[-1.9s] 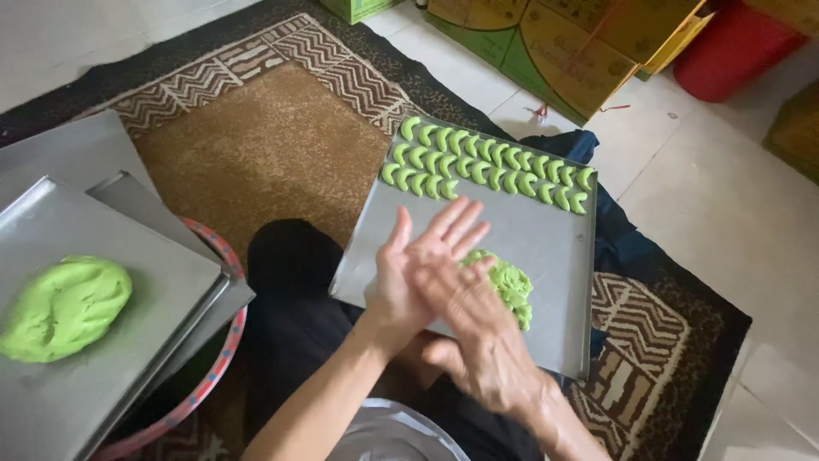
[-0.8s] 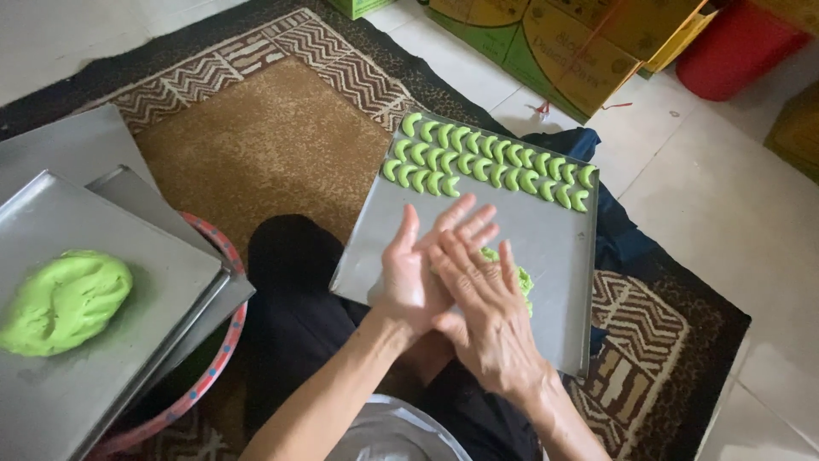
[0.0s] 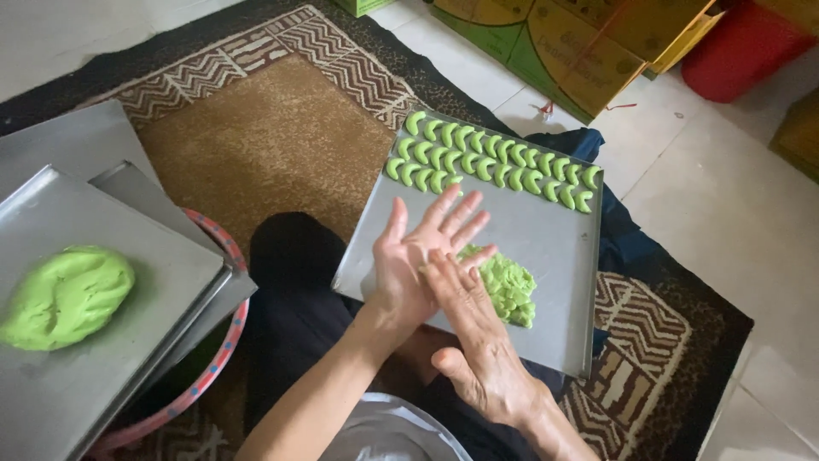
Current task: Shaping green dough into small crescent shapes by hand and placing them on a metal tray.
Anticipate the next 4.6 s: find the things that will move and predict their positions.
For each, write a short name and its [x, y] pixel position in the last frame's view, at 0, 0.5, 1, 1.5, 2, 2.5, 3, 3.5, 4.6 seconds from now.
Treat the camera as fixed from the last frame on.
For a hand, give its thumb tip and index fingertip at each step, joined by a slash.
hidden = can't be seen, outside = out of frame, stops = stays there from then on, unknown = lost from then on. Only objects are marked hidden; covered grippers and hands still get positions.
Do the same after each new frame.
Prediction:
small green dough crescent: hidden [445, 273] [466, 255] [487, 261] [490, 250] [492, 250] [490, 244] [483, 236] [471, 189]
left hand: [395, 199]/[459, 180] [415, 213]/[481, 208] [445, 224]/[485, 222] [468, 250]/[484, 252] [468, 255]/[485, 230] [476, 260]/[491, 240] [428, 237]/[481, 228] [424, 236]/[474, 219] [442, 256]/[454, 226]
right hand: [438, 357]/[426, 267] [463, 310]/[443, 238] [467, 267]/[470, 246] [470, 266]/[475, 239] [483, 260]/[492, 236] [487, 259]/[497, 236] [504, 255]/[503, 234] [481, 246]/[492, 218] [475, 194]/[467, 174]

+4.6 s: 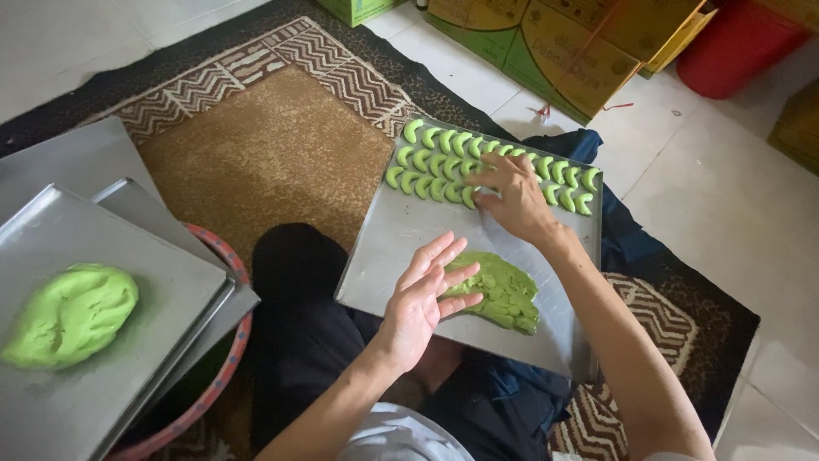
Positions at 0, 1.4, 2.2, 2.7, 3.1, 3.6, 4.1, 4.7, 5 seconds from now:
left hand: [440, 265]/[452, 234] [460, 256]/[470, 218] [460, 264]/[467, 227] [456, 264]/[463, 229] [457, 263]/[461, 230] [466, 273]/[467, 230] [416, 208]/[466, 188] [399, 218]/[458, 201] [396, 213]/[459, 194]
right hand: [473, 200]/[464, 180] [472, 285]/[481, 255] [475, 271]/[485, 260] [500, 268]/[493, 252] [496, 259]/[496, 255] [505, 263]/[506, 231] [443, 323]/[439, 262] [433, 355]/[424, 285] [436, 351]/[427, 275]

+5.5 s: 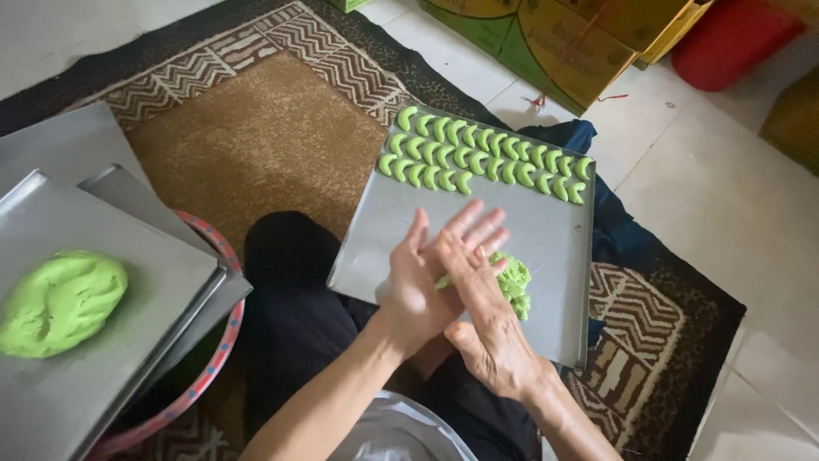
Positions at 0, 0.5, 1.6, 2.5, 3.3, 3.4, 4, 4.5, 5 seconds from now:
small green dough crescent: [444, 280] [447, 272] [482, 250] [472, 264] [473, 249] [471, 248] [469, 244] [497, 193] [482, 191]
left hand: [418, 211]/[482, 202] [413, 211]/[477, 203] [446, 240]/[495, 231] [457, 257]/[487, 248] [453, 247]/[481, 224] [441, 243]/[477, 225] [432, 236]/[474, 217] [430, 245]/[456, 222] [427, 246]/[451, 224]
right hand: [452, 328]/[439, 247] [461, 295]/[448, 239] [479, 255]/[489, 234] [470, 268]/[458, 247] [481, 256]/[480, 237] [477, 256]/[480, 235] [477, 253]/[480, 231] [501, 194]/[504, 180] [486, 188]/[480, 173]

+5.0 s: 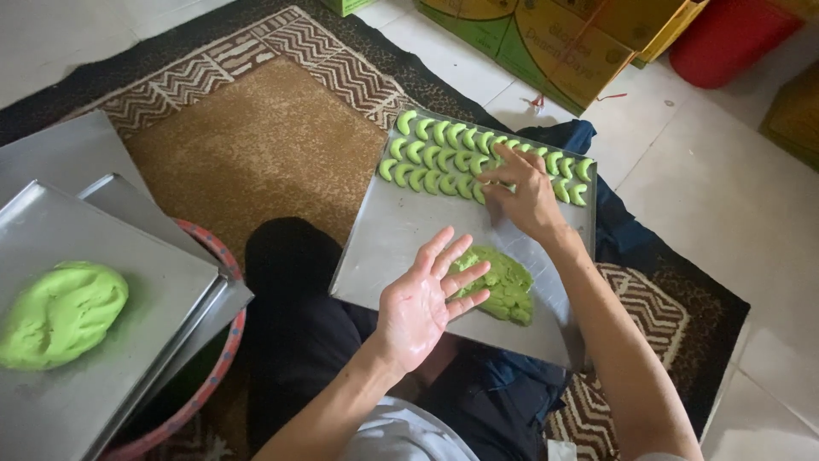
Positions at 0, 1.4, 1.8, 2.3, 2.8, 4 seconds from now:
rough lump of green dough: [495, 284] [450, 277] [486, 281] [512, 283] [515, 284] [500, 279]
left hand: [425, 249]/[448, 226] [397, 247]/[391, 214] [428, 268]/[427, 235] [492, 276]/[490, 246] [483, 275]/[480, 256] [463, 267]/[468, 262]
right hand: [483, 188]/[477, 173] [438, 301]/[432, 258] [463, 283]/[467, 254] [495, 262]/[488, 248] [510, 258]/[498, 248] [505, 273]/[506, 250]

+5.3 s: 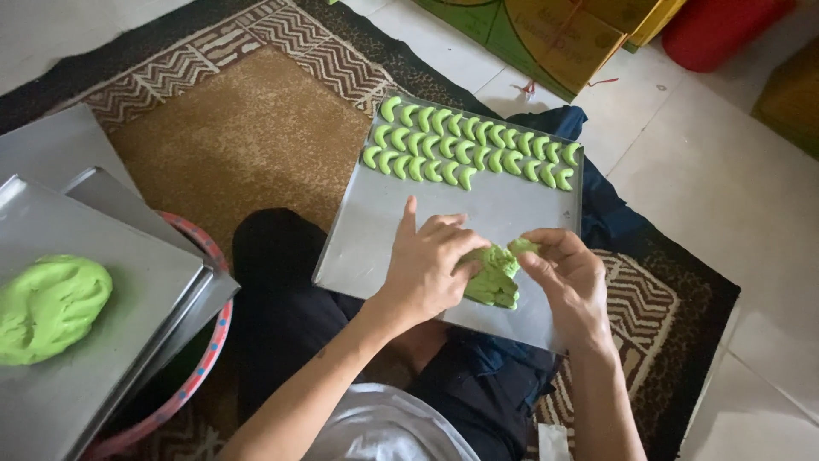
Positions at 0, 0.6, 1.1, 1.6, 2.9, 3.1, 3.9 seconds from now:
small green dough crescent: [522, 247] [451, 270] hidden hidden hidden [418, 269] [420, 258]
left hand: [479, 263]/[484, 246] [433, 194]/[486, 163] [390, 182]/[459, 153] [381, 178]/[451, 153] [367, 186]/[436, 161] [394, 198]/[465, 179] [388, 188]/[451, 172]
right hand: [523, 256]/[526, 243] [449, 273]/[454, 259] [422, 326]/[416, 246] [422, 326]/[410, 247] [408, 338]/[398, 264] [420, 329]/[422, 239] [439, 283]/[433, 228]

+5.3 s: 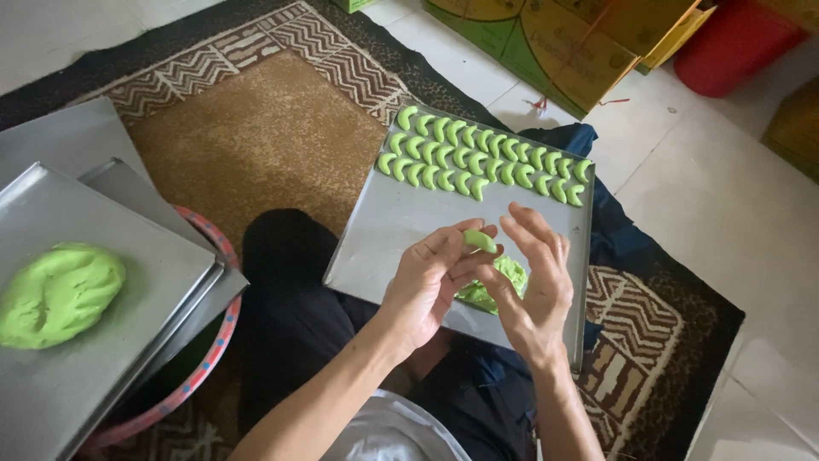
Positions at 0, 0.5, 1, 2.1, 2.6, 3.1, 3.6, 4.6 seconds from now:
small green dough crescent: [479, 239] [492, 254] [485, 248] [483, 242] [489, 242] [513, 198] [491, 195] [491, 192]
left hand: [459, 232]/[479, 222] [442, 232]/[492, 235] [439, 233]/[490, 229] [447, 243]/[484, 224] [474, 266]/[480, 218] [437, 252]/[436, 210] [433, 251]/[433, 211] [443, 243]/[443, 202]
right hand: [473, 262]/[500, 217] [471, 265]/[477, 235] [492, 254]/[492, 233] [486, 250]/[501, 217] [490, 245]/[494, 222] [518, 197]/[517, 182] [497, 195]/[491, 176] [474, 259]/[467, 236]

